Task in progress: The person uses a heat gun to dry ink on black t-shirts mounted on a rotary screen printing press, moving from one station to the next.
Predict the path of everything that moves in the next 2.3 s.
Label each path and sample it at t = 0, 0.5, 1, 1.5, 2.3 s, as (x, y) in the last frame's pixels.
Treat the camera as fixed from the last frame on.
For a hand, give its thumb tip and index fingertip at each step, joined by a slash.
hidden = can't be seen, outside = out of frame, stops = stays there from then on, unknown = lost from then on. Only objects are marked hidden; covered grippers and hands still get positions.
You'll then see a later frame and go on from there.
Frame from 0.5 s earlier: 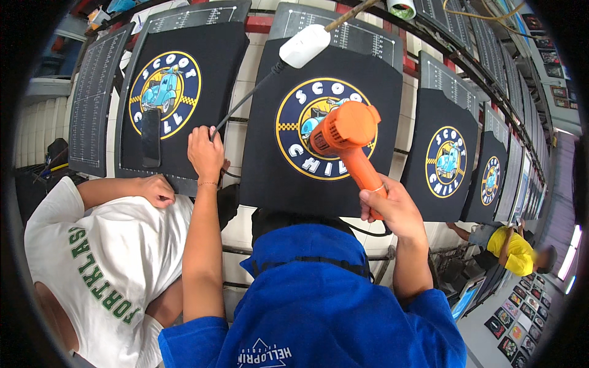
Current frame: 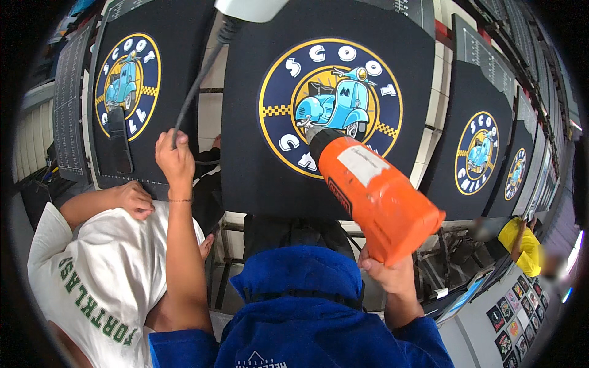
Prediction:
orange heat gun: (375, 195) (377, 209) (381, 205) (393, 189) (396, 187)
black power cord with white socket: (191, 94) (143, 94) (133, 108) (118, 113) (120, 115)
left hand: (182, 130)/(180, 138) (165, 128)/(174, 141) (161, 132)/(170, 146) (147, 131)/(163, 141) (147, 132)/(163, 140)
right hand: (361, 261)/(368, 231) (356, 266)/(359, 248) (357, 258)/(360, 237) (365, 252)/(368, 227) (370, 249)/(374, 217)

